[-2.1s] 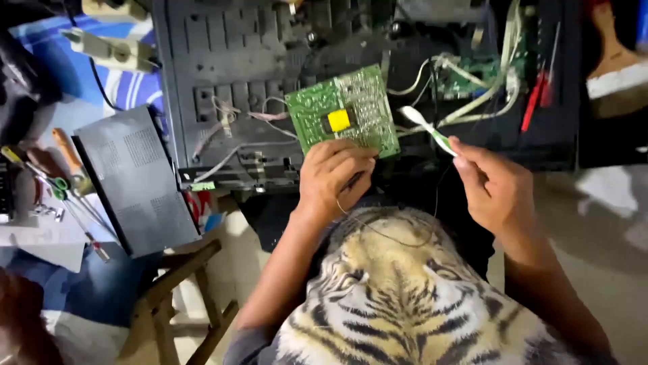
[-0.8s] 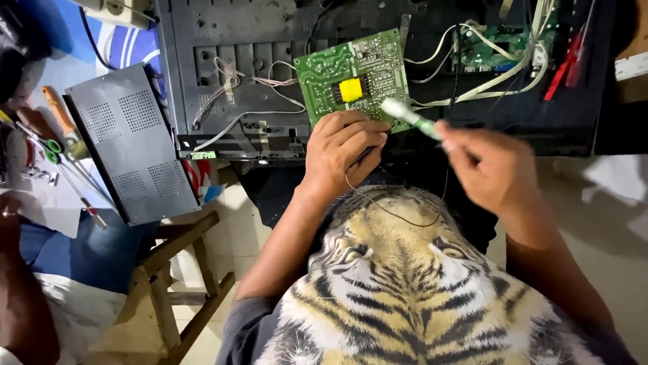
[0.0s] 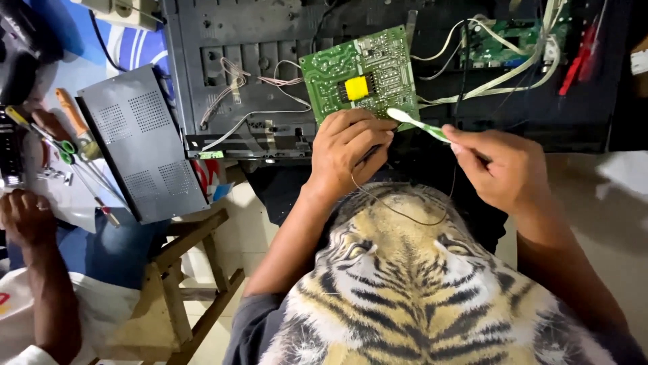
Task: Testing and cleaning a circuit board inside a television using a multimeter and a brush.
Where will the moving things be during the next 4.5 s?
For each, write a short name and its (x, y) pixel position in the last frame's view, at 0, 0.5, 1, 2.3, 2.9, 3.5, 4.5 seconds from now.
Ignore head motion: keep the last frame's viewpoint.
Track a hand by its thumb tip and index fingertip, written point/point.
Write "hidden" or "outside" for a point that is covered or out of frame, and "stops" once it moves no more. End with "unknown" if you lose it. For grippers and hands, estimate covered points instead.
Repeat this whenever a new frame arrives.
green and white toothbrush: (427, 128) (444, 115) (441, 137) (568, 35) (555, 65) stops
red multimeter probe: (576, 63) (576, 63) (576, 63) (576, 63) (576, 63) (576, 63) (613, 117)
green circuit board with yellow transformer: (359, 83) (360, 84) (360, 84) (375, 87) (376, 86) (376, 86) (366, 85)
right hand: (456, 145)/(448, 129) (470, 138)/(464, 123) (472, 151)/(462, 143) (578, 62)/(603, 22) (608, 81)/(620, 68) (561, 106)/(577, 99) (592, 122)/(590, 111)

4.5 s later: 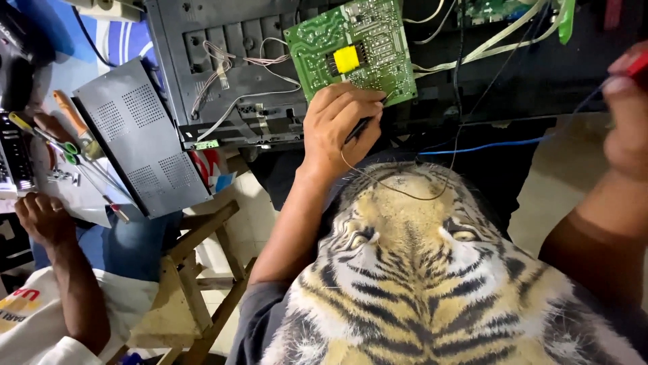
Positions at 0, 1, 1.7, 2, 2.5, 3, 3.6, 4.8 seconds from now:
red multimeter probe: (636, 67) (439, 91) (427, 76) (425, 75) (424, 77) (418, 80) (416, 81) (414, 89)
black multimeter probe: (357, 129) (332, 146) (343, 140) stops
green circuit board with yellow transformer: (350, 55) (342, 62) stops
left hand: (378, 108)/(378, 112) (350, 124)/(349, 131) (357, 117)/(359, 125) stops
right hand: (611, 76)/(609, 63) (419, 87)/(418, 80) (401, 76)/(403, 76) (401, 75)/(400, 77) (400, 77)/(398, 80) (394, 81)/(391, 84) (393, 80)/(390, 83) (388, 88)/(389, 89)

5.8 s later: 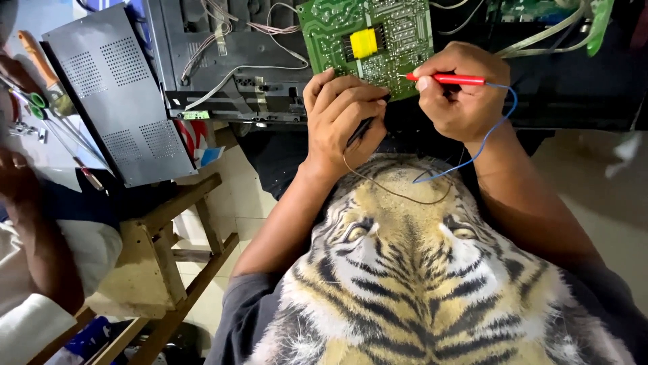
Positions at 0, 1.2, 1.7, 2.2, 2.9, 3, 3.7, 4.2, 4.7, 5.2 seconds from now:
red multimeter probe: (447, 79) (457, 70) (454, 75) (453, 76) (452, 70) (453, 69) (457, 69) (442, 92) (440, 87) (440, 83)
right hand: (421, 73)/(416, 75) (430, 67)/(424, 70) (427, 69)/(420, 75) (427, 72)/(421, 78) (426, 67)/(420, 67) (427, 63)/(421, 67) (430, 65)/(423, 69) (419, 86)/(413, 82) (416, 79)/(411, 72) (413, 75)/(408, 68)

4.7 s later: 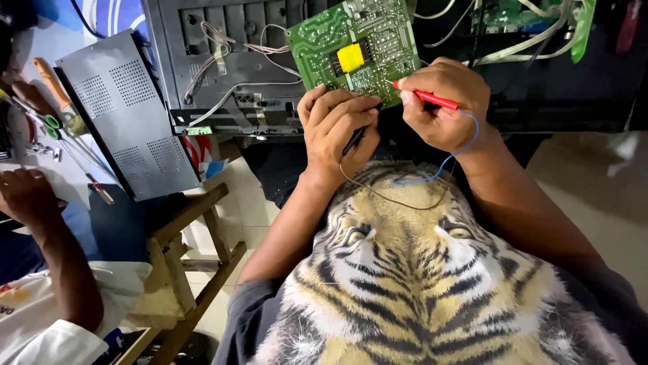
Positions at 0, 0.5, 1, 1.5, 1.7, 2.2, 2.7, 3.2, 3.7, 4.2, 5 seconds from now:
red multimeter probe: (427, 96) (427, 93) (430, 90) (431, 90) (434, 84) (436, 74) (430, 80) (431, 84) (431, 90) (438, 80) (446, 69)
right hand: (404, 90)/(399, 84) (401, 86)/(396, 80) (402, 83)/(397, 81) (403, 83)/(398, 82) (407, 81)/(401, 79) (409, 73)/(402, 72) (403, 78)/(396, 79) (403, 81)/(397, 83) (401, 84)/(397, 88) (411, 78)/(403, 79) (418, 65)/(413, 65)

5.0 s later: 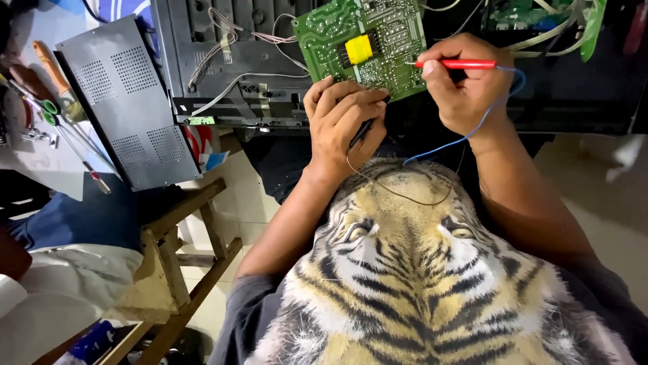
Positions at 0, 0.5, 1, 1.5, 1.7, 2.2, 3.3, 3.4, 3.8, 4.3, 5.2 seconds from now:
red multimeter probe: (457, 64) (458, 65) (455, 67) (456, 70) (460, 71) (445, 86) (443, 72) (443, 68) (445, 61) (443, 74) (446, 80)
black multimeter probe: (361, 132) (362, 132) (362, 133) (344, 139) (323, 128) (346, 137) (353, 133) stops
left hand: (380, 105)/(380, 115) (380, 105)/(382, 115) (382, 105)/(382, 115) (371, 117)/(367, 122) (342, 108)/(338, 111) (365, 117)/(363, 121) (371, 115)/(368, 118) stops
right hand: (428, 58)/(422, 59) (429, 58)/(423, 60) (425, 63)/(423, 62) (428, 64)/(423, 60) (432, 67)/(432, 59) (416, 78)/(414, 81) (415, 69)/(414, 69) (413, 68)/(410, 68) (416, 61)/(414, 63) (414, 72)/(412, 74) (417, 77)/(416, 80)

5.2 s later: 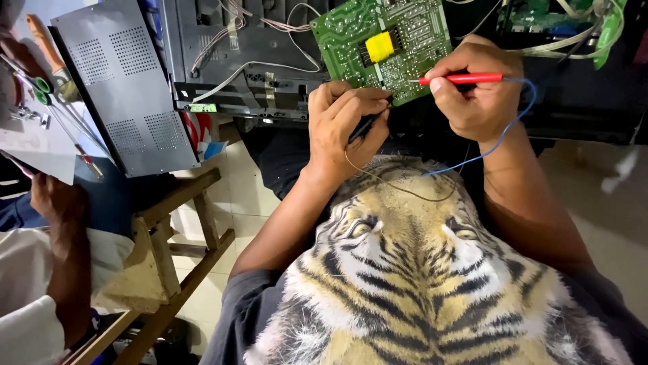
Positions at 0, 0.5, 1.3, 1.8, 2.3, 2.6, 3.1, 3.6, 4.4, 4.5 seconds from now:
red multimeter probe: (462, 79) (449, 97) (449, 98) (465, 87) (459, 95) (462, 92) (464, 91) (453, 96) (464, 87) (470, 83)
black multimeter probe: (363, 127) (362, 126) (363, 128) (361, 126) (359, 128) (359, 128) (353, 127) (354, 130) (345, 120) (345, 119)
left hand: (382, 109)/(380, 112) (382, 108)/(380, 111) (384, 110)/(380, 112) (383, 110)/(380, 111) (380, 112)/(375, 112) (381, 112)/(376, 113) (373, 111)/(368, 114) (374, 113)/(370, 115) (360, 108)/(356, 108) (360, 108)/(355, 110)
right hand: (433, 75)/(430, 78) (426, 84)/(423, 83) (426, 87)/(422, 85) (436, 79)/(434, 74) (430, 93)/(425, 91) (433, 85)/(431, 87) (434, 82)/(433, 85) (426, 91)/(424, 91) (436, 79)/(434, 80) (444, 77)/(440, 76)

